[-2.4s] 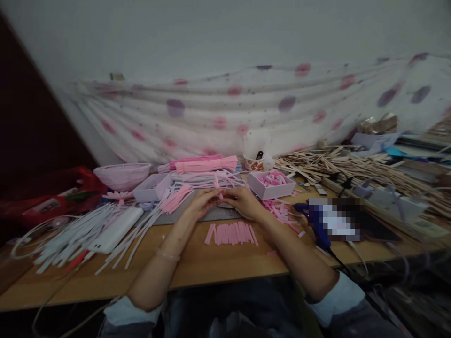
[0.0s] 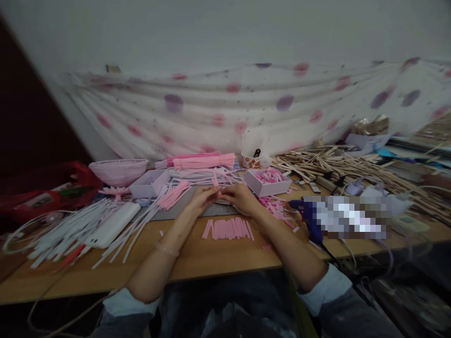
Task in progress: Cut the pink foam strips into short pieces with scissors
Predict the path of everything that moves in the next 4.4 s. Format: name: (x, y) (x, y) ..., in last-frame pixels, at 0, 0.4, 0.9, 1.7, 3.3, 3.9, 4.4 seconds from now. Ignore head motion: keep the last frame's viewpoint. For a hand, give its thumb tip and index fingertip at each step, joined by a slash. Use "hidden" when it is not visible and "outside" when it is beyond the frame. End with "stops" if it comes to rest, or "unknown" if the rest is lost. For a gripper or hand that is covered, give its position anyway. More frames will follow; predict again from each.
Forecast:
pink foam strip: (216, 183) (217, 182) (218, 183) (211, 192) (209, 195) (210, 195) (214, 191)
left hand: (222, 188)/(220, 188) (222, 188)/(222, 191) (220, 186)/(221, 189) (212, 197)/(210, 202) unknown
right hand: (219, 197)/(219, 198) (218, 193)/(215, 201) (218, 196)/(218, 203) (211, 194)/(209, 194) (209, 195)/(210, 197) (207, 196)/(211, 199) (213, 187)/(218, 190)

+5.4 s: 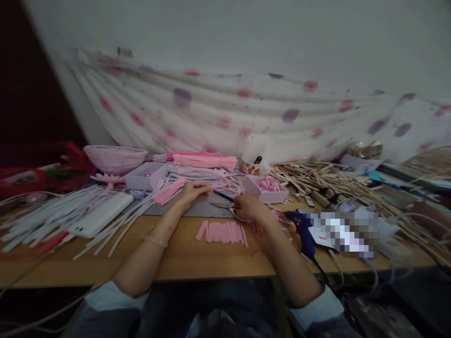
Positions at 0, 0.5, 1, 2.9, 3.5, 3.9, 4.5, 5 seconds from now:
white-handled scissors: (230, 207) (234, 204) (232, 192) (234, 191) (224, 206) (227, 206) (232, 210) (232, 210)
pink foam strip: (210, 188) (208, 179) (206, 174) (209, 180) (190, 215) (199, 226) (198, 230) hidden
left hand: (212, 188)/(210, 188) (208, 180)/(207, 181) (207, 174)/(207, 176) (211, 179)/(210, 179) (192, 216)/(189, 220) (201, 223)/(192, 235) (192, 217)/(185, 225) (175, 190)/(173, 191)
right hand: (240, 209)/(237, 207) (234, 203)/(237, 201) (227, 202)/(231, 196) (220, 192)/(228, 196) (224, 209)/(224, 205) (228, 209)/(226, 205) (213, 216)/(213, 207) (199, 244)/(195, 223)

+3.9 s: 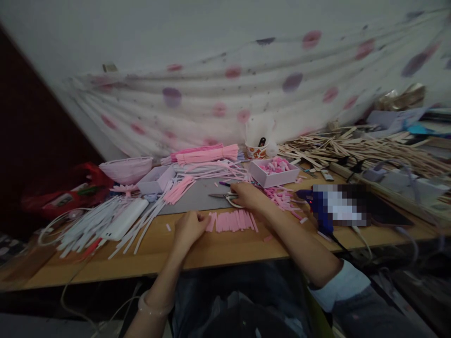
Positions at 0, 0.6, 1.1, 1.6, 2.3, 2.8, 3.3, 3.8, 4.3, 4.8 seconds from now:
long pink foam strip: hidden hidden (186, 185) (193, 190) (206, 199) (209, 200) (206, 193) (194, 185) (205, 179) (206, 185)
short pink foam piece: hidden hidden hidden hidden (200, 230) (200, 230) (198, 222) (199, 205) (215, 202) (215, 203)
left hand: (209, 216)/(203, 228) (200, 211)/(195, 220) (183, 189)/(182, 189) unknown
right hand: (234, 198)/(233, 195) (219, 207)/(219, 199) (209, 235)/(203, 216) (208, 226)/(201, 193) (220, 211)/(213, 210) (218, 211)/(215, 213) (209, 217)/(208, 220) (207, 232)/(208, 229) (211, 195)/(215, 197) (210, 194)/(211, 198)

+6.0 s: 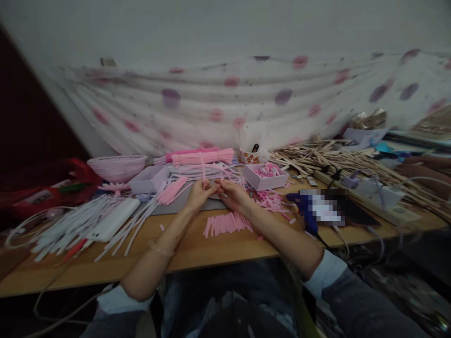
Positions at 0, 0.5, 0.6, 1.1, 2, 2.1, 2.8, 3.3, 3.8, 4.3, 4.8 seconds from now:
long pink foam strip: (204, 173) (184, 180) (182, 190) (169, 158) (218, 175) (223, 170) (226, 171) (219, 177) (210, 177) stops
short pink foam piece: (217, 186) (229, 178) (230, 177) (225, 181) (221, 192) (222, 186) (224, 186) (219, 194) (216, 190) stops
left hand: (221, 187)/(206, 188) (190, 195)/(178, 192) (183, 206)/(171, 197) (186, 169)/(180, 178) (225, 185)/(227, 176) (228, 193)/(223, 171) (224, 192)/(225, 178) (222, 184)/(224, 184) (218, 180)/(219, 182) stops
right hand: (221, 181)/(219, 179) (234, 170)/(231, 170) (234, 171)/(232, 170) (227, 174)/(224, 175) (219, 184)/(217, 187) (222, 180)/(219, 183) (224, 179)/(223, 182) (217, 189)/(218, 192) (214, 202)/(212, 197) (214, 202)/(213, 199) (214, 200)/(217, 202)

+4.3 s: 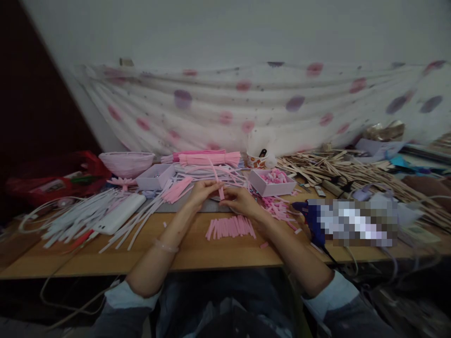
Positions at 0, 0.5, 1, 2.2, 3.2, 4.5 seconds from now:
long pink foam strip: (216, 179) (217, 178) (217, 176) (205, 173) (214, 178) (216, 174)
short pink foam piece: (221, 192) (222, 193) (223, 190) (214, 184) (222, 192) (224, 185)
left hand: (225, 184)/(225, 187) (225, 185)/(225, 188) (226, 183)/(224, 186) (211, 177)/(211, 176) (221, 184)/(222, 184) (116, 218)/(108, 215)
right hand: (218, 205)/(218, 201) (219, 203)/(221, 204) (219, 200)/(223, 208) (230, 187)/(230, 193) (222, 198)/(225, 199) (223, 189)/(222, 193)

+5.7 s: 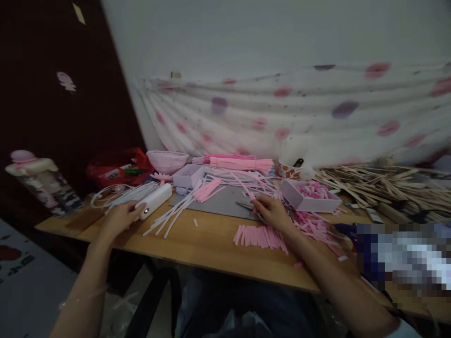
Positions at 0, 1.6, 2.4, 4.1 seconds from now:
long pink foam strip: (247, 191) (241, 183) hidden hidden
left hand: (146, 205)/(144, 207) (167, 203)/(167, 199) (237, 205)/(237, 208) unknown
right hand: (253, 201)/(253, 209) (251, 200)/(250, 209) outside (385, 262)/(376, 251)

